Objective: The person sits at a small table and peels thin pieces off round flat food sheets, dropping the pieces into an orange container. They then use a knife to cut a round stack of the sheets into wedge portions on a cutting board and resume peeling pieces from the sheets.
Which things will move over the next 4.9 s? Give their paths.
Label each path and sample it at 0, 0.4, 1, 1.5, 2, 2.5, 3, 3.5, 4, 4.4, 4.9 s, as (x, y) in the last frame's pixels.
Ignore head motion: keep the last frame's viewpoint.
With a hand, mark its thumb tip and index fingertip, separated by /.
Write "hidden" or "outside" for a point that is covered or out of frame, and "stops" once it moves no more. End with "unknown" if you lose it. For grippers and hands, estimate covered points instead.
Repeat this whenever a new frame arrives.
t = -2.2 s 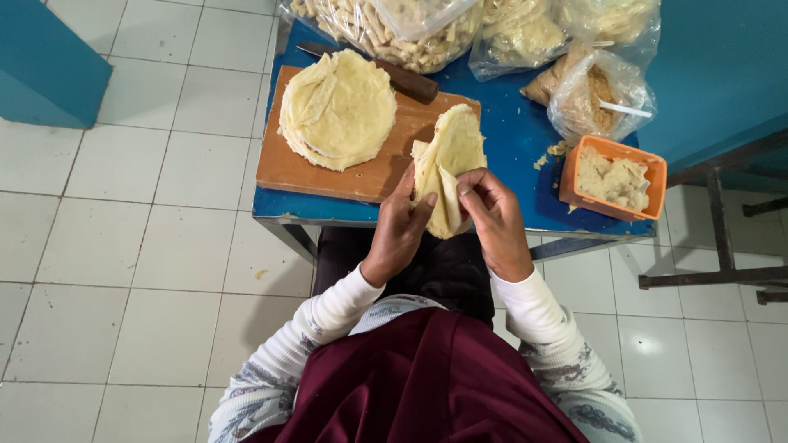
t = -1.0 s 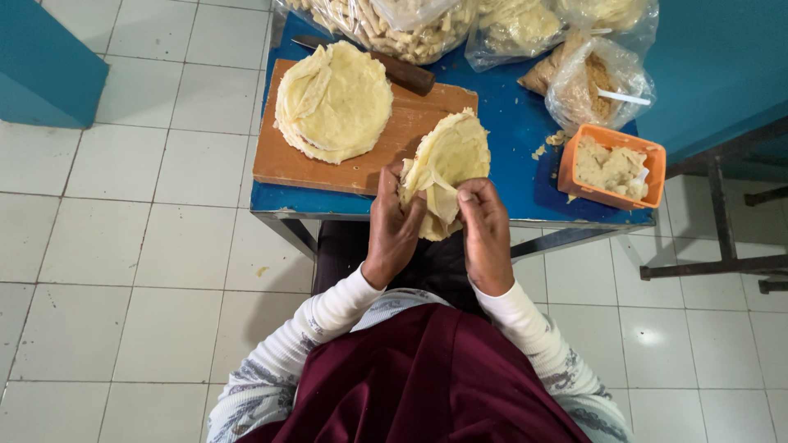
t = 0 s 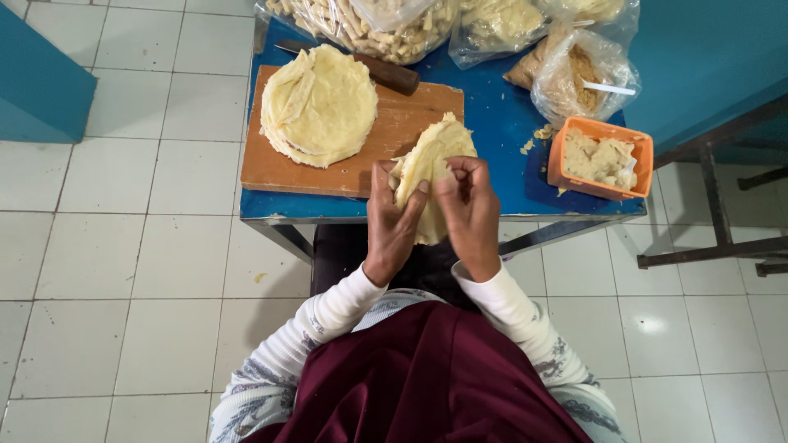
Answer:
small stack of round yellow sheets: (428, 172) (420, 178) (410, 172) (390, 155) (364, 162) (334, 187) (296, 189) (347, 207) (362, 194) (371, 191) (366, 202)
thin round pale sheet: (446, 166) (451, 187) (432, 187) (425, 164) (420, 184) (440, 214) (518, 109) (428, 142) stops
thin round pale sheet: hidden hidden hidden hidden hidden hidden hidden hidden (371, 189) (389, 189) (386, 198)
left hand: (423, 185)/(407, 170) (411, 183)/(394, 172) (404, 185)/(386, 170) (369, 166)/(357, 153) (327, 160)/(310, 126) (291, 177)/(289, 161) (248, 201)/(239, 173) (297, 216)/(306, 191) (335, 202)/(341, 179) (370, 200)/(352, 165) (359, 203)/(356, 170)
right hand: (439, 179)/(452, 166) (461, 158)/(469, 163) (436, 150)/(446, 159) (443, 165)/(442, 163) (446, 178)/(430, 163) (481, 211)/(465, 200) (534, 111)/(529, 99) (422, 184)/(409, 160) (384, 216)/(386, 211) (404, 163)/(398, 169) (387, 182)/(393, 182)

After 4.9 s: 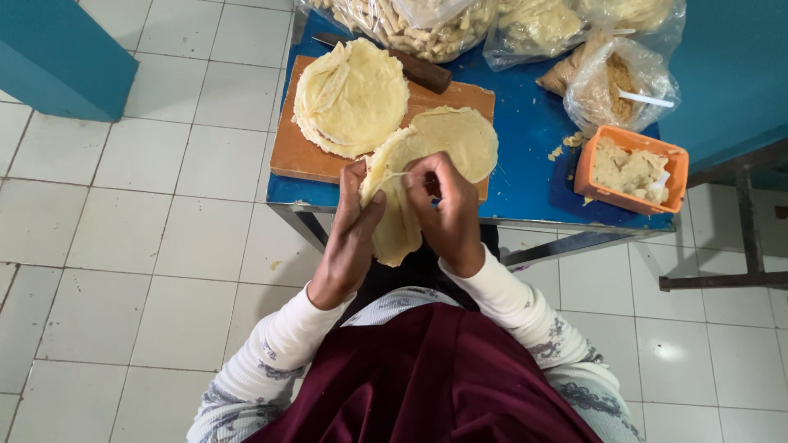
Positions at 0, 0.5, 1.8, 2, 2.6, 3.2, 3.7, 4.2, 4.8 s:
small stack of round yellow sheets: (388, 197) (388, 210) (379, 198) (376, 198) (364, 207) (366, 208) (376, 206) (384, 192) (431, 148)
thin round pale sheet: (408, 194) (423, 205) (446, 203) (465, 211) (485, 95) (454, 139) (454, 146) (478, 128) (478, 128)
thin round pale sheet: hidden hidden hidden hidden hidden hidden hidden (388, 185) (439, 132)
left hand: (381, 197)/(380, 164) (378, 202)/(378, 172) (342, 182)/(345, 150) (333, 187)/(334, 159) (317, 204)/(337, 183) (319, 217)/(342, 193) (316, 207)/(349, 183) (340, 195)/(379, 184) (378, 140)/(419, 130)
right hand: (410, 178)/(416, 179) (407, 177)/(418, 171) (485, 196)/(474, 178) (508, 205)/(489, 190) (483, 122)/(476, 106) (444, 193)/(436, 157) (490, 153)/(505, 160) (392, 235)/(395, 219) (435, 182)/(440, 177)

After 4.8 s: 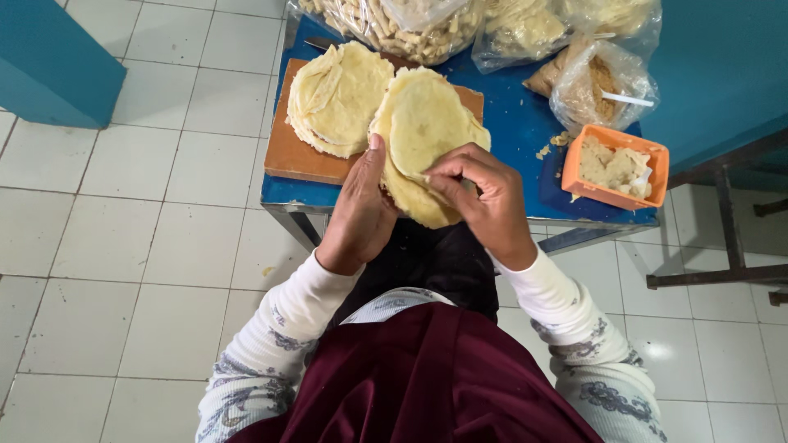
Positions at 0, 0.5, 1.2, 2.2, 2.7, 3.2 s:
small stack of round yellow sheets: (424, 148) (431, 151) (444, 143) (437, 150) (418, 160) (397, 181)
thin round pale sheet: (431, 132) (442, 136) (453, 133) (455, 148) (463, 150) (459, 177)
left hand: (371, 140)/(411, 131) (424, 180)/(431, 142) (419, 168)/(432, 129) (429, 181)/(434, 128) (397, 177)/(410, 127) (358, 179)/(376, 149)
right hand: (428, 181)/(432, 176) (447, 172)/(441, 180) (447, 193)/(453, 188) (439, 166)/(459, 146) (482, 154)/(478, 140) (497, 179)/(477, 165)

